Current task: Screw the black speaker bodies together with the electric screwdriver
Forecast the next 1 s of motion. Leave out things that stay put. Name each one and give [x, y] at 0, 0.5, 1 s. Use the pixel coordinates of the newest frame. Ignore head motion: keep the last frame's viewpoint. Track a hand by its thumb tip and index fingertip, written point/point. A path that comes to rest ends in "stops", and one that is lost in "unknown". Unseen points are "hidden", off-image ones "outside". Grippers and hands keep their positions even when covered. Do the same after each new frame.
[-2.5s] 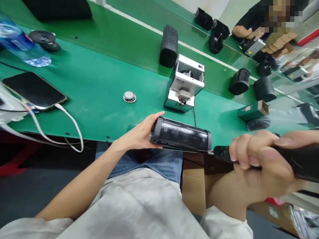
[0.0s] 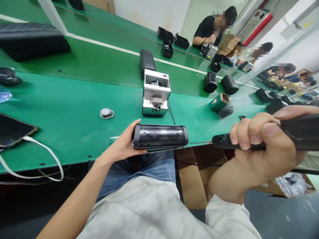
black electric screwdriver: [282, 135] [241, 131] [238, 135]
left hand: [145, 149]/[140, 120] [142, 149]/[140, 123] [138, 149]/[137, 123]
right hand: [257, 124]/[284, 117] [209, 125]/[219, 126] [215, 127]/[218, 131]

